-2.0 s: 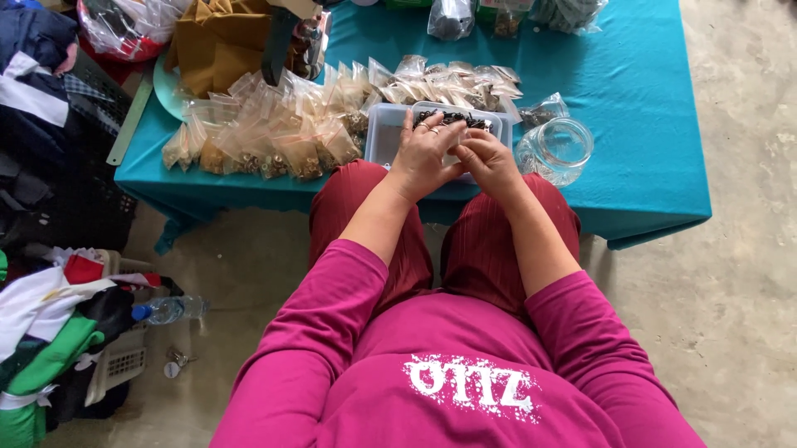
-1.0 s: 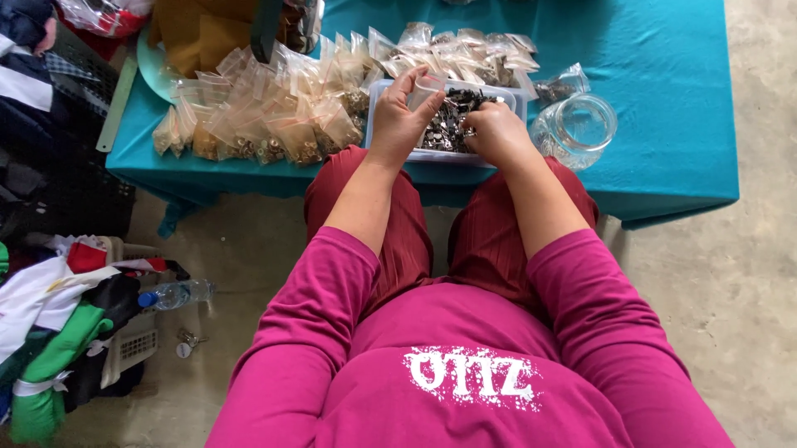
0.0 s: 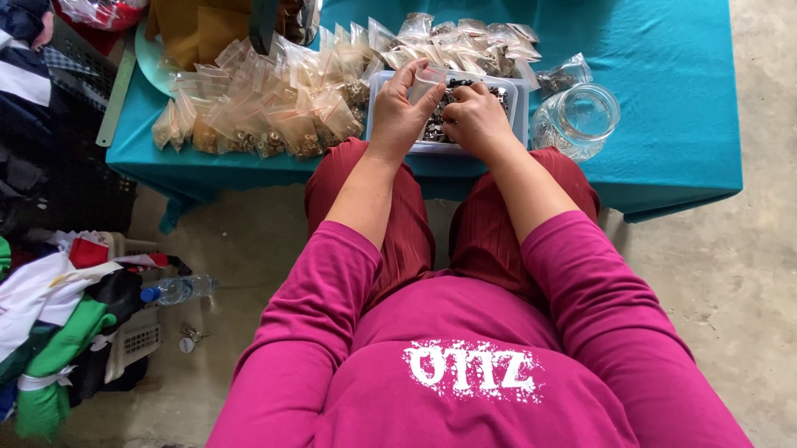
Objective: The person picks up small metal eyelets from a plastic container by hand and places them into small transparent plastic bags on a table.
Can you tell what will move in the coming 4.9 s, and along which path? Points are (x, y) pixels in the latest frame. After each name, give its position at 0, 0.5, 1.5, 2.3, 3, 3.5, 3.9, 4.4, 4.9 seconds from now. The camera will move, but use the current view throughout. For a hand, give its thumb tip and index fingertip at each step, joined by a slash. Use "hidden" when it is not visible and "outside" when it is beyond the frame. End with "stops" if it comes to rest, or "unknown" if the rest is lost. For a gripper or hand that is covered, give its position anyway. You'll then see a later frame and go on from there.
handful of dark metal eyelets: hidden hidden hidden (500, 76) hidden hidden hidden (480, 91) (498, 85)
right hand: (445, 124)/(444, 116) (449, 123)/(446, 122) (446, 116)/(437, 103) (506, 59)/(505, 52) (439, 105)/(439, 107) (453, 92)/(450, 100) (442, 128)/(443, 130) (484, 68)/(476, 72) (435, 128)/(429, 124)

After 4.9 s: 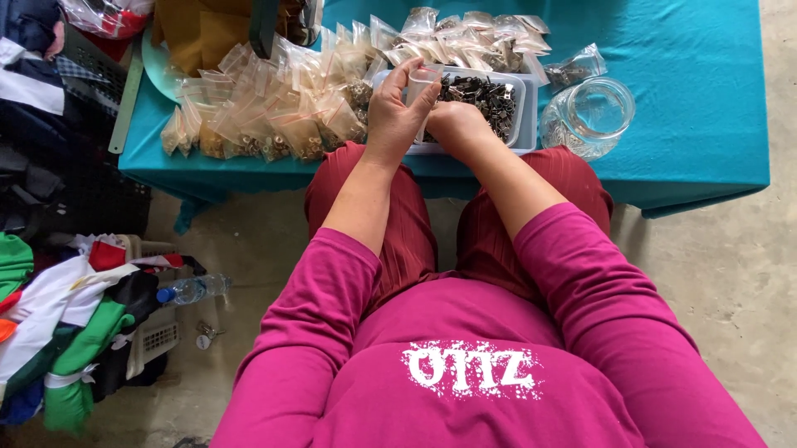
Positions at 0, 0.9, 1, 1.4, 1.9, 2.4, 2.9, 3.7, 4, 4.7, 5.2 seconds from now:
handful of dark metal eyelets: (498, 84) (532, 71) (538, 78) hidden hidden hidden hidden hidden hidden (529, 67) hidden
right hand: (437, 127)/(431, 123) (544, 38)/(538, 45) (532, 44)/(537, 52) (507, 91)/(496, 93) (494, 82)/(495, 87) (521, 125)/(513, 112) (481, 108)/(484, 114) (480, 104)/(474, 97) (481, 109)/(473, 108) (544, 40)/(537, 43) (478, 103)/(480, 101)

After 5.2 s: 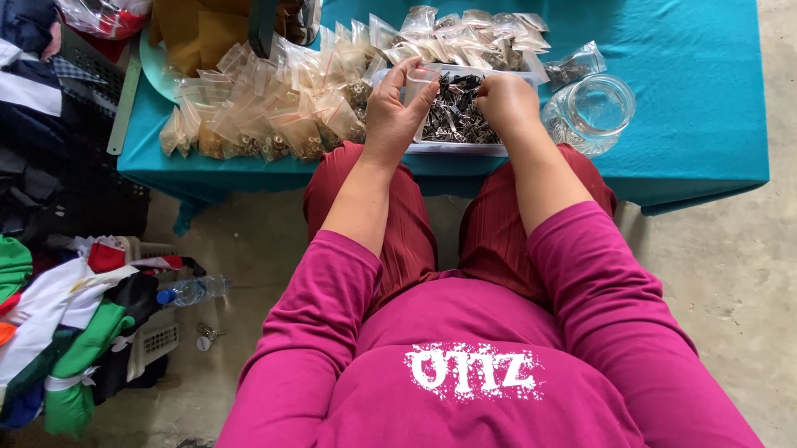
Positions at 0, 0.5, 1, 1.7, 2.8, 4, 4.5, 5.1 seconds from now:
right hand: (477, 101)/(479, 99) (475, 102)/(476, 95) (473, 106)/(472, 99) (492, 68)/(487, 76) (467, 113)/(472, 108) (476, 94)/(478, 96) (467, 112)/(472, 110) (465, 93)/(467, 98)

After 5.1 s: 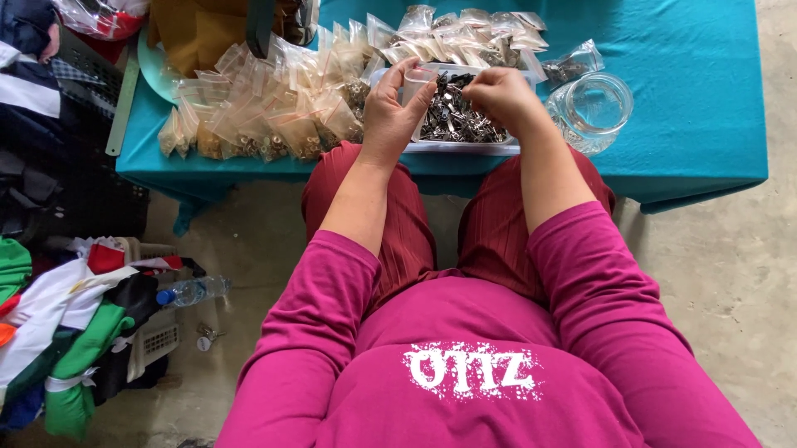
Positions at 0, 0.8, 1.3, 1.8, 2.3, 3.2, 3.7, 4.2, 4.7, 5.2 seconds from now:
handful of dark metal eyelets: hidden hidden hidden (513, 80) (505, 88) (493, 101) (504, 89) (516, 76) (511, 82) (507, 87)
right hand: (464, 93)/(466, 97) (461, 113)/(458, 109) (462, 106)/(461, 109) (510, 46)/(510, 55) (473, 115)/(469, 111) (476, 88)/(479, 86) (457, 114)/(456, 105) (519, 52)/(510, 54) (480, 116)/(466, 113) (477, 118)/(473, 116)

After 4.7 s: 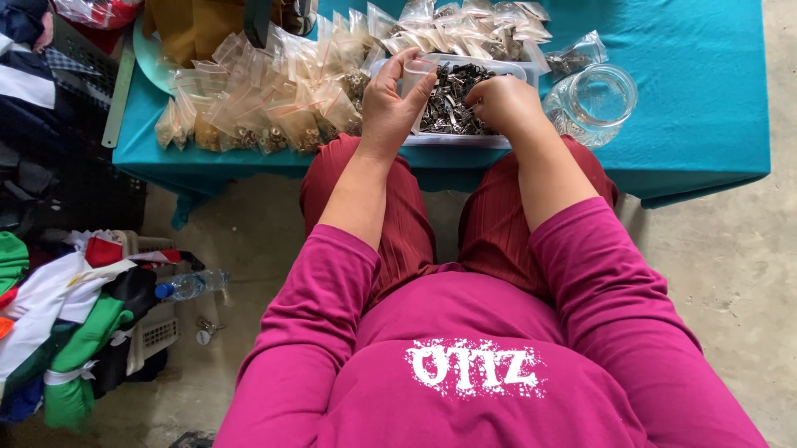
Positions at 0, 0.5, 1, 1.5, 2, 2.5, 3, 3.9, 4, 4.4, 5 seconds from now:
small clear zip bag: (418, 76) (418, 76) (418, 76) (420, 76) (434, 83) (455, 98) (460, 95) (464, 103) (463, 103) (461, 102) (458, 96)
handful of dark metal eyelets: (514, 72) (509, 78) (504, 83) (529, 63) (519, 77) (501, 100) (491, 84) hidden hidden hidden (503, 87)
left hand: (435, 77)/(420, 53) (434, 77)/(421, 54) (434, 77)/(420, 53) (434, 76)/(421, 52) (450, 91)/(437, 62) (462, 110)/(457, 78) (469, 109)/(466, 73) (479, 119)/(463, 70) (480, 123)/(461, 73) (474, 119)/(461, 76) (474, 107)/(461, 74)
right hand: (481, 108)/(467, 105) (478, 110)/(474, 108) (492, 56)/(501, 61) (531, 31)/(523, 22) (520, 51)/(508, 53) (489, 80)/(488, 69) (475, 85)/(472, 80) (471, 85)/(468, 84) (467, 89)/(465, 84) (465, 89)/(463, 87) (508, 73)/(503, 65)

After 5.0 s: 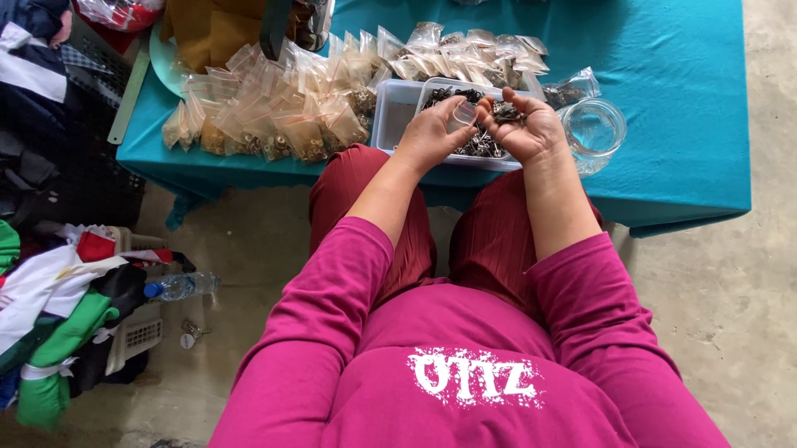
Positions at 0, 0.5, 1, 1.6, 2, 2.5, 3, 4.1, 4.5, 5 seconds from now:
handful of dark metal eyelets: (504, 112) (507, 95) (504, 87) (499, 107) (497, 104) (498, 112) (490, 111) (505, 107) (498, 110) (490, 109)
right hand: (509, 99)/(505, 91) (510, 85)/(523, 65) (502, 80)/(511, 63) (499, 101)/(493, 80) (504, 109)/(495, 80) (492, 87)/(491, 90) (479, 88)/(480, 98) (506, 99)/(502, 82) (497, 85)/(491, 86) (477, 100)/(479, 108)

